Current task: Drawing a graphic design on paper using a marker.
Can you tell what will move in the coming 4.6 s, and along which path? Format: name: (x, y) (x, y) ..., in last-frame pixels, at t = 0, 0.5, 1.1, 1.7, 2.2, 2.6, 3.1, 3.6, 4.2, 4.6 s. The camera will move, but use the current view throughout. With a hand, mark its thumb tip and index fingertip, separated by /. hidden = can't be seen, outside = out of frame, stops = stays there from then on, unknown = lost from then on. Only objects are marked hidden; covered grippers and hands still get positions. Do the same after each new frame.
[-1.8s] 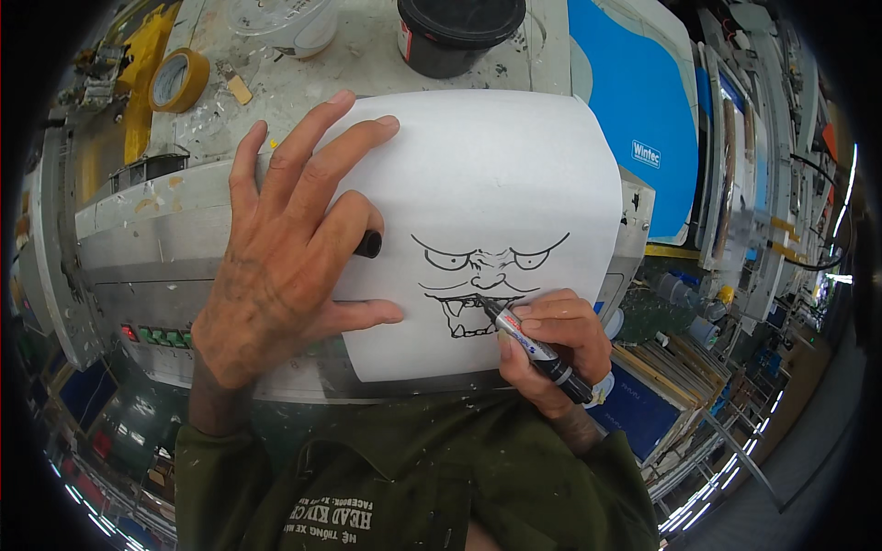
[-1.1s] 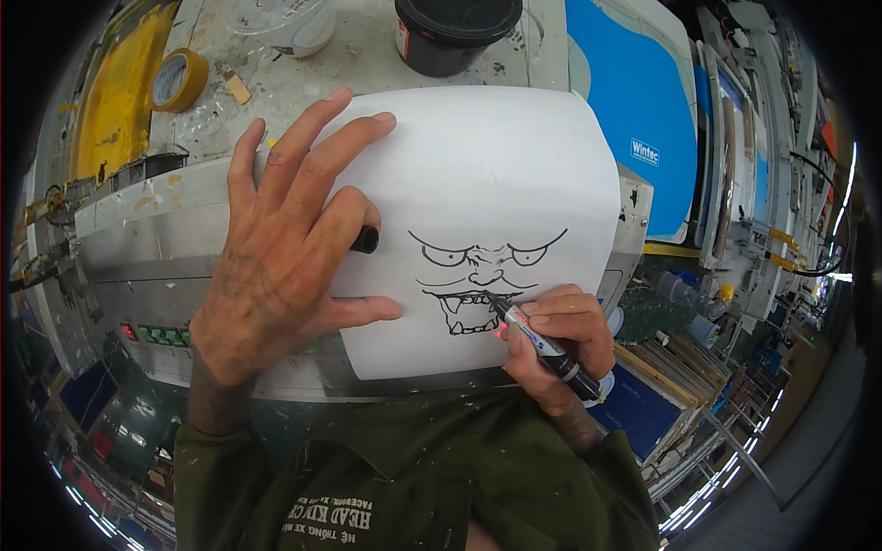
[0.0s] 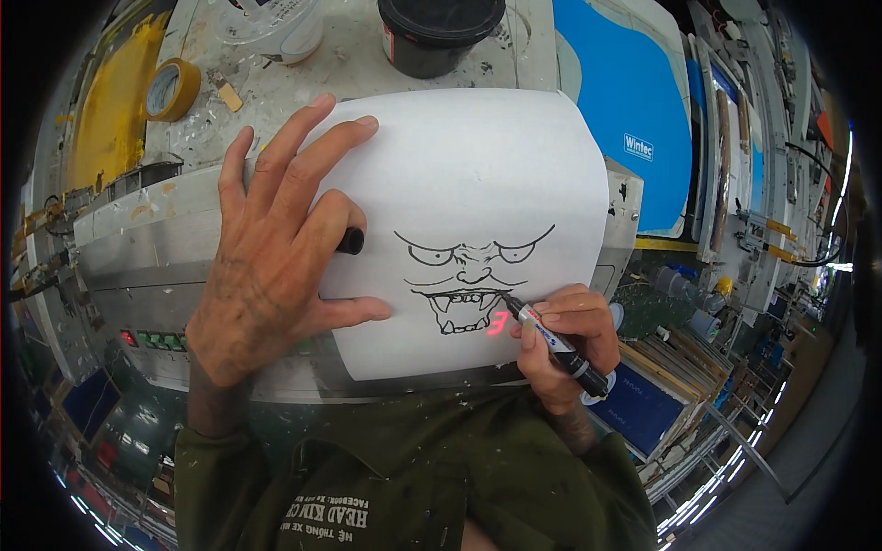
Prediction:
black marker pen: (555, 344) (530, 348) (539, 344) (531, 344) (527, 353) (526, 352) (545, 352) (555, 339) (495, 355) (493, 351)
right hand: (526, 324)/(550, 321) (489, 338)/(521, 324) (498, 332)/(532, 319) (494, 337)/(526, 321) (490, 342)/(518, 330) (488, 342)/(517, 326) (509, 348)/(535, 329) (529, 322)/(554, 311) (457, 347)/(478, 332) (459, 346)/(477, 332)

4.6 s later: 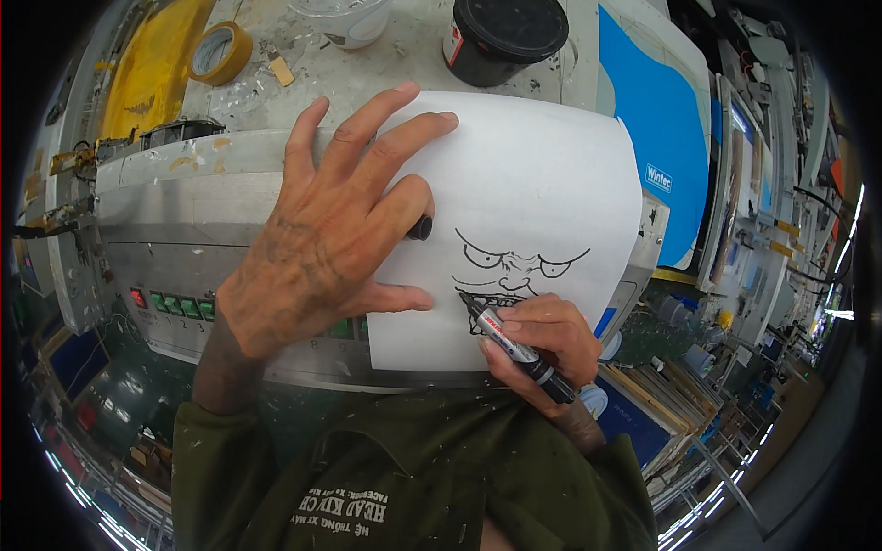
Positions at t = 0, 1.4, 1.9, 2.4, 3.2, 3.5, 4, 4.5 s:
black marker pen: (520, 350) (519, 372) (521, 380) (524, 379) (520, 374) (518, 375) (522, 376) (534, 378)
black marker cap: (420, 227) (417, 226) (412, 224) (408, 222) (404, 223) stops
right hand: (485, 343)/(509, 329) (486, 357)/(505, 350) (490, 363)/(510, 360) (489, 363)/(510, 361) (488, 359)/(511, 354) (486, 361)/(508, 356) (490, 363)/(511, 356) (503, 362)/(525, 357)

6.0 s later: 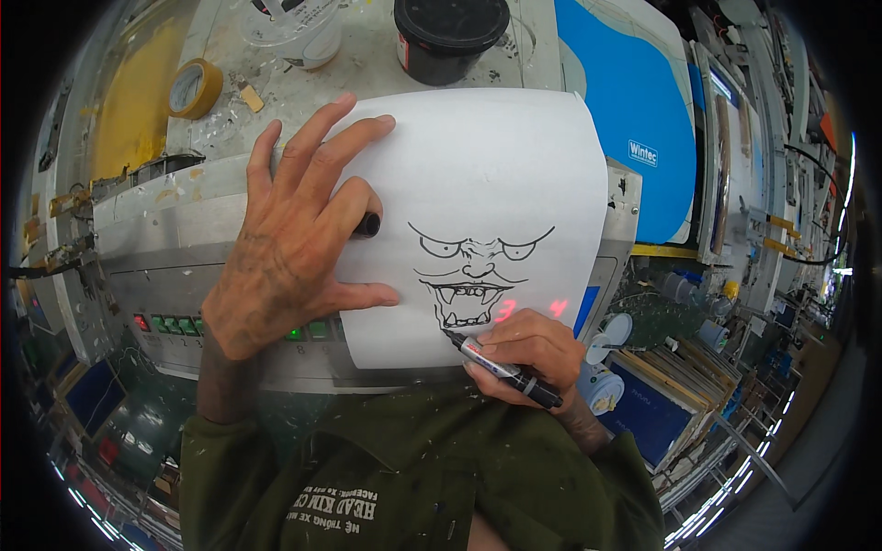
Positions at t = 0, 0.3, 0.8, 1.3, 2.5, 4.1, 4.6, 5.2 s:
black marker pen: (503, 368) (505, 368) (516, 366) (525, 366) (546, 351) (551, 333) (576, 336) (570, 304)
black marker cap: (368, 225) (367, 224) (365, 223) (364, 224) (363, 222) (369, 226) (378, 232) (385, 237)
right hand: (469, 362)/(490, 350) (474, 360)/(492, 350) (486, 355)/(504, 348) (495, 353)/(515, 347) (513, 339)/(536, 332) (512, 326)/(540, 312) (538, 328)/(562, 313) (531, 294)/(552, 282)

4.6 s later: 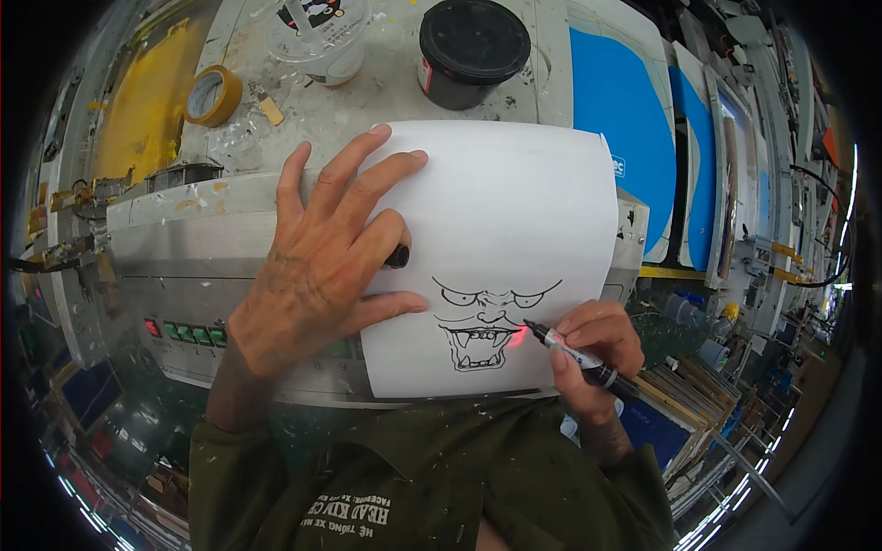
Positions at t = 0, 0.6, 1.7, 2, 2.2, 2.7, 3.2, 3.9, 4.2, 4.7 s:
black marker pen: (582, 360) (578, 329) (547, 353) (553, 347) (556, 347) (581, 324) (560, 344) stops
left hand: (407, 308)/(382, 256) (403, 326)/(382, 266) (403, 316)/(379, 264) (403, 318)/(379, 266) unknown
right hand: (546, 351)/(570, 337) (540, 319)/(561, 309) (511, 344)/(530, 334) (514, 341)/(536, 330) (514, 339)/(540, 328) (541, 320)/(564, 308) (524, 334)/(543, 327) stops

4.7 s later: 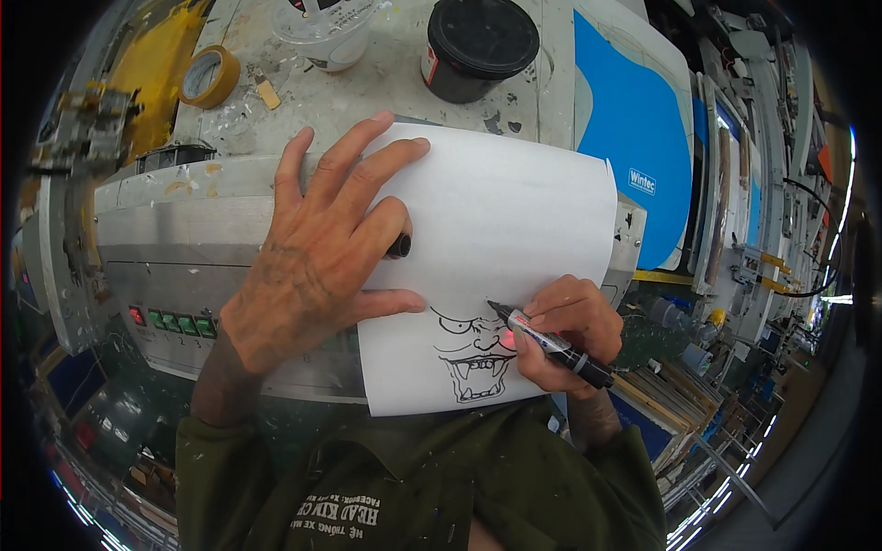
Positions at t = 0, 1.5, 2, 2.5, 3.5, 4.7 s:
black marker pen: (550, 343) (538, 348) (549, 334) (551, 334) (526, 327) (555, 331)
right hand: (518, 330)/(538, 324) (501, 336)/(523, 330) (510, 329)/(533, 319) (509, 330)/(535, 316) (484, 324)/(506, 309) (512, 325)/(541, 312)

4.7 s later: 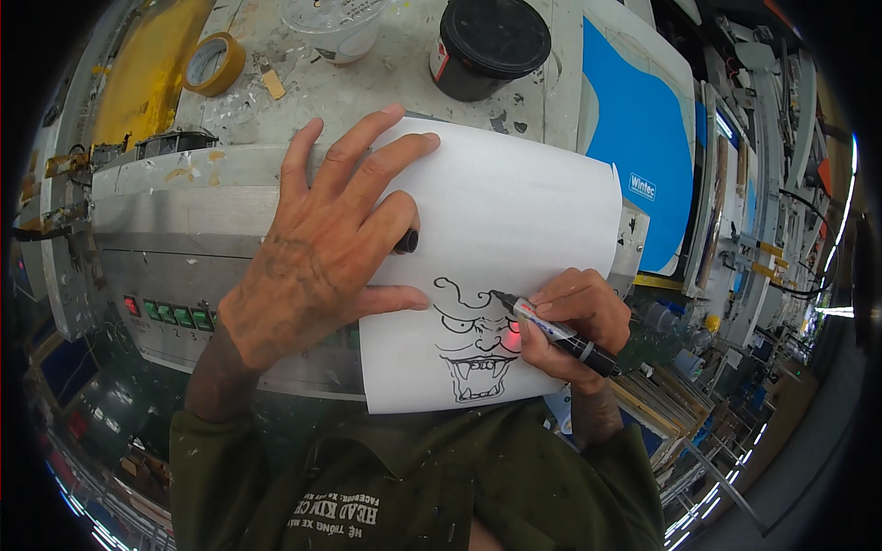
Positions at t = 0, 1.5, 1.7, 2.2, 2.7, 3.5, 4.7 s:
black marker pen: (555, 332) (586, 337) (579, 335) (571, 331) (567, 329) (567, 331) (621, 315)
right hand: (512, 325)/(542, 313) (553, 327)/(580, 317) (544, 329)/(572, 318) (536, 324)/(562, 313) (533, 321)/(557, 310) (528, 321)/(555, 315) (586, 297)/(615, 290)

